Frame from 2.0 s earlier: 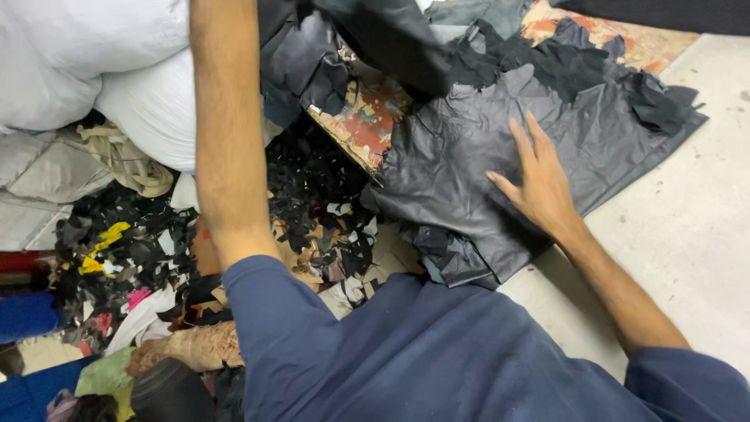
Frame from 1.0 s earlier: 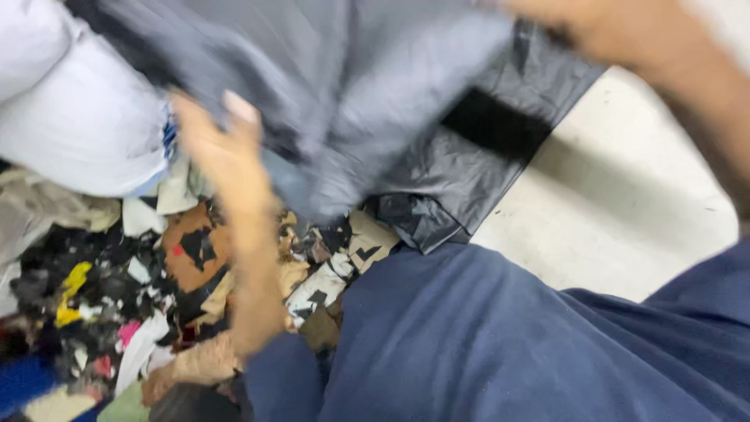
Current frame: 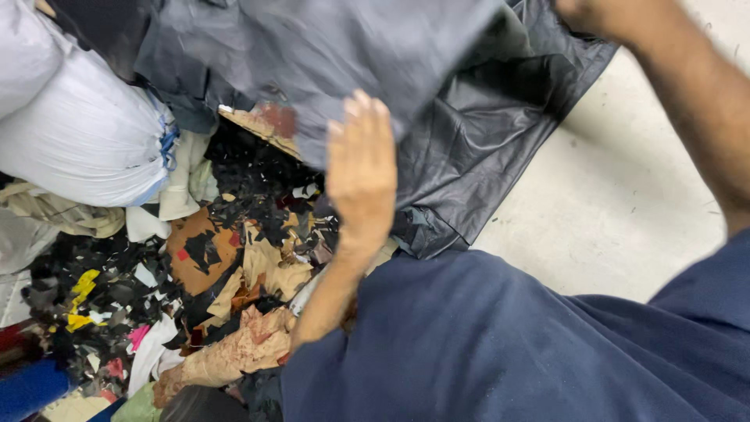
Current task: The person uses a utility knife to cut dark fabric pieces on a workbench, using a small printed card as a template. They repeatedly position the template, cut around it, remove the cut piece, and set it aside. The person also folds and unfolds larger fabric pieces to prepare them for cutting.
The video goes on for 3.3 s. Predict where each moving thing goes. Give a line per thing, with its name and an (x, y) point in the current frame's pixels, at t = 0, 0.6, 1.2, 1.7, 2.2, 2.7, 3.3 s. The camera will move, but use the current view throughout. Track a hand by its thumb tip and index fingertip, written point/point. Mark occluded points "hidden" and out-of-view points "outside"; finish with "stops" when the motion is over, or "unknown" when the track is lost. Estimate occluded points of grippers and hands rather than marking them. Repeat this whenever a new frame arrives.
dark leather sheet: (352, 64) (430, 93) (432, 88) (363, 56) outside (320, 25) outside
stack of folded dark leather: (480, 152) (480, 152) (487, 99) (367, 66) outside (332, 67) (332, 67)
left hand: (378, 136)/(375, 104) (415, 190)/(421, 159) (453, 204)/(461, 168) (289, 92)/(318, 53) (257, 59)/(259, 14) (353, 124)/(344, 106) (170, 44)/(169, 34)
right hand: (564, 22)/(512, 26) (555, 139)/(578, 94) (497, 164)/(514, 134) outside outside (460, 26)/(448, 12) (412, 68)/(407, 31)

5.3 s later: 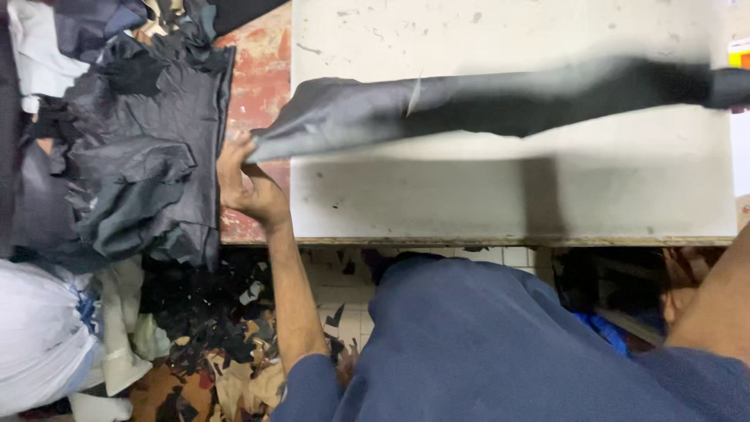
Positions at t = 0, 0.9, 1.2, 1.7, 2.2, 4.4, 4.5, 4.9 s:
long tapered dark leather piece: (469, 105) (482, 165) (492, 177) (474, 180) (483, 182) (473, 178) (478, 175) (489, 182)
left hand: (250, 153)/(251, 141) (351, 232)/(337, 236) (353, 243)/(344, 247) (349, 247)/(345, 247) (337, 243)/(328, 237) (281, 187)/(260, 187) (283, 184)/(258, 191) (318, 172)/(312, 177)

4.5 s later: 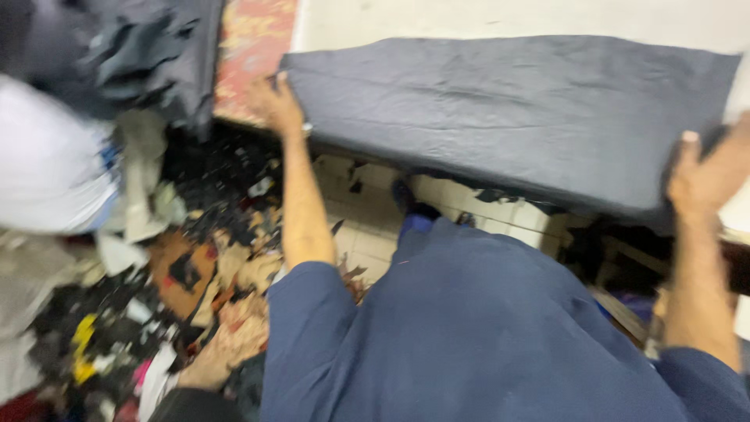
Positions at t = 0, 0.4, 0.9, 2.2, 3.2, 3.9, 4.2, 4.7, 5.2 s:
long tapered dark leather piece: (510, 111) (508, 114) (651, 125) (473, 39) (464, 34) stops
left hand: (280, 59)/(253, 61) (313, 47)/(306, 52) (540, 201)/(550, 164) (587, 66)/outside (685, 127)/(718, 64) (706, 171)/(694, 106) (721, 190)/(717, 121) (656, 118)/(628, 73) (522, 92)/(491, 68)

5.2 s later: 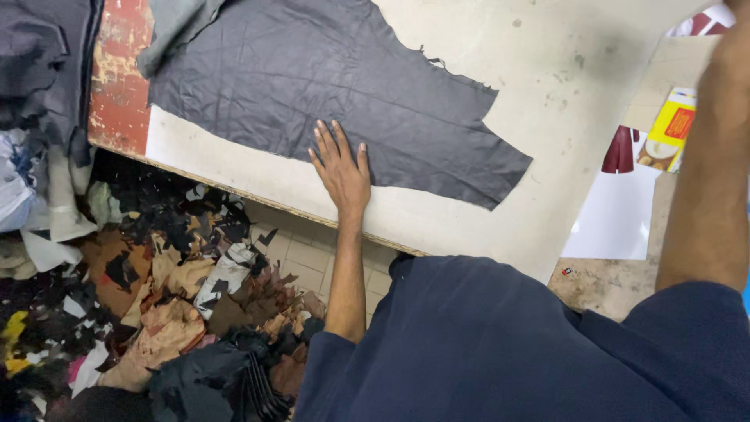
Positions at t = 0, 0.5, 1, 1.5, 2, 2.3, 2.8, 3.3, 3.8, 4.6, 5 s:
notched printed card template: hidden (458, 160) (467, 163) (467, 164) (482, 170) (465, 163) (468, 163) stops
left hand: (364, 146)/(333, 122) (423, 186)/(423, 166) (419, 194)/(423, 180) (419, 195)/(424, 170) (440, 149)/(452, 152) (438, 131)/(449, 144) (445, 150)/(451, 147) (448, 181)/(451, 149) (458, 187)/(483, 165) (463, 204)/(488, 171) (444, 173)/(455, 152)
right hand: (695, 9)/outside (485, 155)/(487, 136) (504, 211)/(496, 177) (505, 210)/(497, 182) (533, 209)/(534, 190) (466, 213)/(471, 199) (470, 213)/(480, 196) (478, 217)/(485, 196) (507, 190)/(527, 192) (527, 169)/(537, 167) (485, 202)/(492, 187)

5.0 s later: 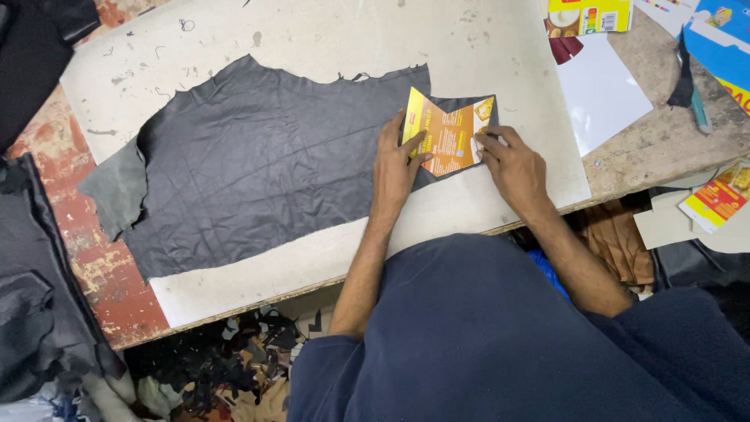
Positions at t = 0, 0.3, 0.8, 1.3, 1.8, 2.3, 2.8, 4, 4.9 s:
teal utility knife: (698, 107) (698, 107) (698, 107) (698, 107) (698, 107) (725, 99) (616, 254) (494, 235) (436, 95)
small black leather scrap: (682, 84) (682, 84) (682, 84) (682, 84) (682, 84) (711, 89) hidden hidden hidden
left hand: (430, 156)/(426, 133) (434, 158)/(421, 134) (434, 161)/(420, 133) (447, 149)/(453, 115) (438, 139)/(457, 110) (434, 135)/(456, 105) (437, 134)/(465, 102) (454, 136)/(498, 95) (452, 152)/(419, 99)
right hand: (482, 154)/(478, 138) (495, 156)/(482, 137) (495, 157)/(483, 135) (492, 166)/(480, 147) (681, 115)/(697, 95) (702, 115)/(714, 98) (582, 239)/(574, 222) (494, 227)/(494, 209) (432, 92)/(422, 80)

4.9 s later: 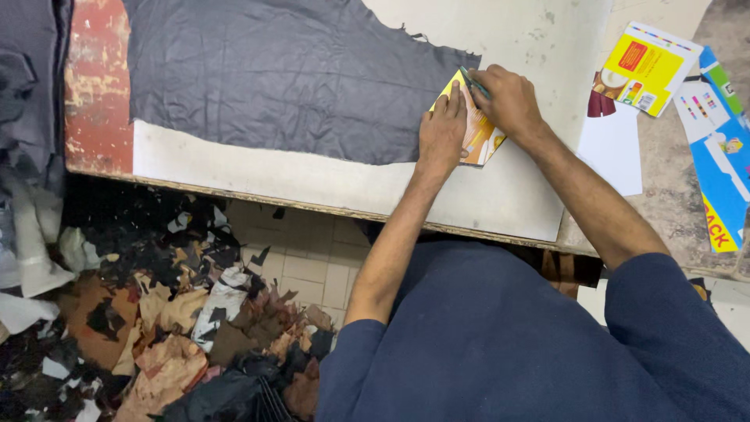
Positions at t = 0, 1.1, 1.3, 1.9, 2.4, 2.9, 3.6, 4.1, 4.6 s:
teal utility knife: (477, 86) (517, 114) (567, 116) (509, 51) hidden hidden (434, 139) (456, 198) (456, 167)
thin pointed leather offcut: hidden (487, 97) (487, 97) (488, 62) (473, 59) stops
left hand: (461, 155)/(459, 92) (461, 150)/(461, 83) (461, 148)/(460, 79) (471, 132)/(466, 107) (471, 134)/(466, 121) (460, 127)/(464, 102) (436, 110)/(463, 83) (436, 103)/(466, 84) (448, 115)/(458, 85)
right hand: (473, 90)/(471, 74) (524, 122)/(505, 106) (590, 120)/(554, 105) (530, 51)/(509, 42) (458, 101)/(436, 99) (508, 24)/(497, 18) (441, 144)/(440, 126) (465, 193)/(458, 176) (466, 162)/(454, 152)

